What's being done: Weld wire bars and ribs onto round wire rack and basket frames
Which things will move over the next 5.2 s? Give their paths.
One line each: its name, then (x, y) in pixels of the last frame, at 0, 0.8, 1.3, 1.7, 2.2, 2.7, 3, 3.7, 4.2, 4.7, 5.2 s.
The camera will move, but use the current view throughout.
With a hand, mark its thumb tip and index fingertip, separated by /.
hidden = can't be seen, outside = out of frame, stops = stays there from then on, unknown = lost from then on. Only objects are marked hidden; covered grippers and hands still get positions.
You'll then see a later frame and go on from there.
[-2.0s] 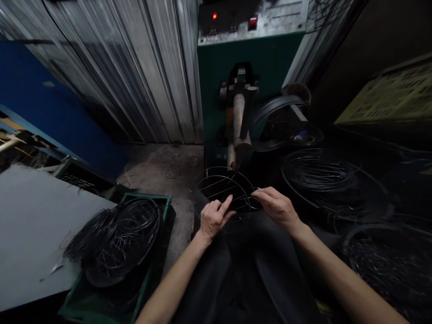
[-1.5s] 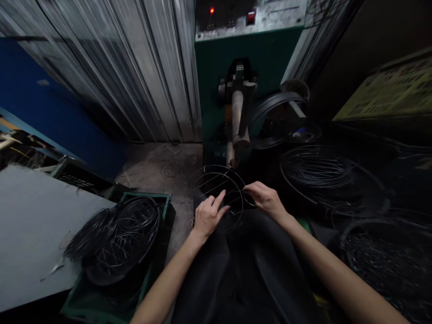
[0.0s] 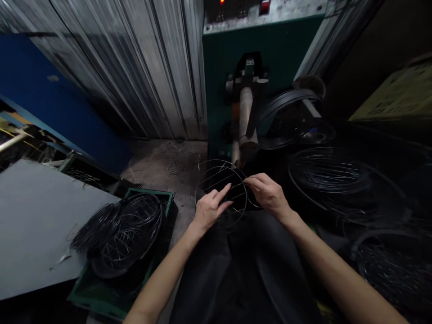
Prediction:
round wire rack: (222, 194) (228, 191) (226, 184) (226, 186) (227, 189) (221, 192) (224, 196) (207, 193) (218, 186) stops
left hand: (229, 201)/(228, 184) (239, 195)/(234, 183) (240, 192)/(235, 182) (241, 195)/(236, 189) (241, 196)/(238, 186) (235, 194)/(230, 176) (237, 184)/(231, 172) (216, 191)/(215, 175) (228, 188)/(228, 174) stops
right hand: (249, 181)/(241, 181) (253, 173)/(248, 173) (255, 173)/(251, 172) (255, 174)/(250, 174) (261, 177)/(256, 176) (253, 172)/(249, 174) (254, 173)/(249, 174) (255, 170)/(250, 170) (252, 166)/(247, 167) stops

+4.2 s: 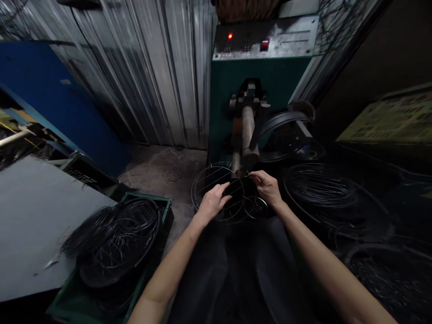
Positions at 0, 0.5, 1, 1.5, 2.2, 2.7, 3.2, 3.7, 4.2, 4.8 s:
round wire rack: (220, 193) (222, 193) (221, 193) (221, 193) (223, 196) (223, 197) (223, 197) (222, 198) (224, 198) (225, 207)
left hand: (230, 196)/(230, 183) (232, 197)/(233, 184) (232, 197)/(233, 184) (232, 198)/(232, 183) (233, 198)/(232, 183) (233, 198)/(233, 184) (232, 197)/(233, 183) (233, 196)/(233, 184) (234, 196)/(234, 184) (236, 220)/(238, 206)
right hand: (253, 177)/(248, 177) (252, 176)/(247, 177) (251, 176)/(247, 177) (251, 177)/(247, 177) (252, 178)/(248, 178) (251, 178)/(248, 179) (251, 178)/(248, 179) (250, 178)/(248, 178) (255, 188)/(252, 192) (259, 209)/(257, 215)

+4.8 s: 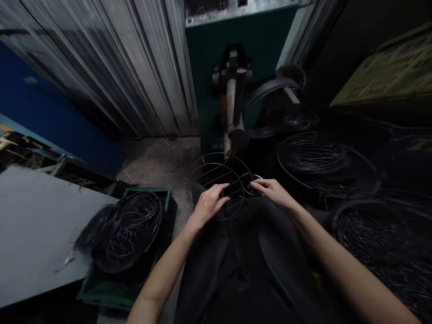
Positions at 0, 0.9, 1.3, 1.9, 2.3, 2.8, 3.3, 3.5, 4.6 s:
round wire rack: (218, 186) (234, 223) (223, 217) (224, 213) (224, 213) (222, 214) (220, 213) (220, 213) (214, 211)
left hand: (229, 197)/(230, 184) (221, 231)/(218, 234) (207, 216)/(203, 222) (232, 213)/(236, 200) (240, 210)/(243, 207) (240, 214)/(243, 211) (237, 218)/(239, 209) (237, 218)/(239, 208) (230, 211)/(231, 199)
right hand: (250, 183)/(250, 190) (248, 182)/(239, 179) (239, 193)/(235, 193) (253, 220)/(252, 221) (253, 224)/(256, 227) (253, 226)/(257, 229) (248, 218)/(250, 222) (247, 218)/(250, 222) (241, 209)/(245, 213)

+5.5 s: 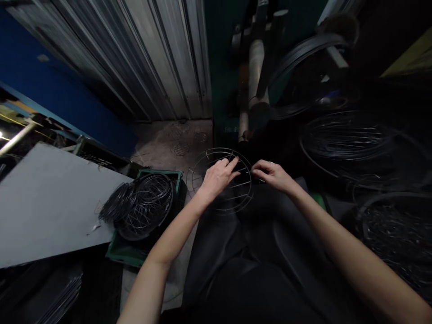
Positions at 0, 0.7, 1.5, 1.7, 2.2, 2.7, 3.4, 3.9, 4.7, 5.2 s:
round wire rack: (223, 181) (225, 167) (226, 183) (224, 184) (225, 186) (223, 189) (223, 178) (224, 166) (227, 170) (225, 166)
left hand: (237, 174)/(236, 159) (237, 157)/(235, 144) (232, 167)/(229, 157) (231, 169)/(227, 158) (228, 168)/(224, 159) (230, 174)/(226, 164) (236, 168)/(234, 153) (236, 158)/(234, 145) (242, 166)/(240, 152) (238, 162)/(236, 148)
right hand: (251, 171)/(252, 174) (250, 152)/(250, 153) (254, 185)/(249, 185) (255, 191)/(251, 185) (240, 212)/(237, 212) (261, 184)/(256, 181) (252, 160)/(250, 163) (253, 149)/(252, 152) (256, 158)/(257, 157) (253, 151)/(253, 152)

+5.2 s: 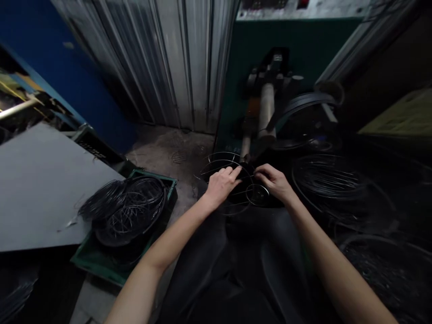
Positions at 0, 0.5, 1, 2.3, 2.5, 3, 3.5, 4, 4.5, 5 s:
round wire rack: (226, 183) (228, 178) (232, 174) (229, 173) (230, 174) (230, 173) (229, 173) (228, 176) stops
left hand: (239, 181)/(239, 168) (239, 179)/(238, 165) (242, 169)/(242, 157) (243, 170)/(243, 157) (242, 170)/(243, 158) (242, 170)/(243, 157) (243, 170)/(244, 158) (243, 170)/(244, 160) (243, 169)/(244, 158) (242, 177)/(241, 167)
right hand: (255, 174)/(254, 175) (255, 172)/(253, 173) (259, 160)/(257, 162) (256, 160)/(256, 161) (256, 161)/(255, 161) (256, 160)/(255, 161) (256, 160)/(255, 162) (255, 160)/(255, 162) (256, 160)/(255, 161) (261, 168)/(261, 162)

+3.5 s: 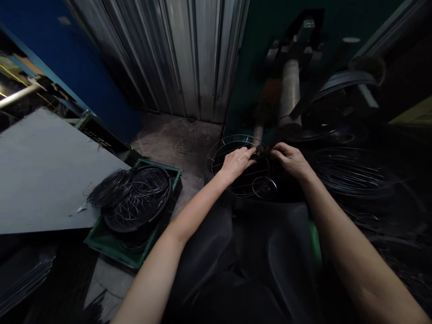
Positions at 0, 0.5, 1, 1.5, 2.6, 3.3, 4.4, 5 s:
round wire rack: (238, 166) (237, 169) (238, 168) (239, 171) (244, 199) (238, 201) stops
left hand: (254, 162)/(256, 149) (254, 162)/(256, 151) (255, 161)/(256, 149) (253, 170)/(253, 159) (184, 204)/(187, 203) (203, 202)/(204, 198) (208, 206)/(206, 204) (207, 208)/(206, 206)
right hand: (270, 151)/(269, 153) (269, 152)/(269, 154) (270, 151)/(269, 153) (275, 160)/(276, 154) (272, 221)/(270, 216) (268, 219)/(264, 215) stops

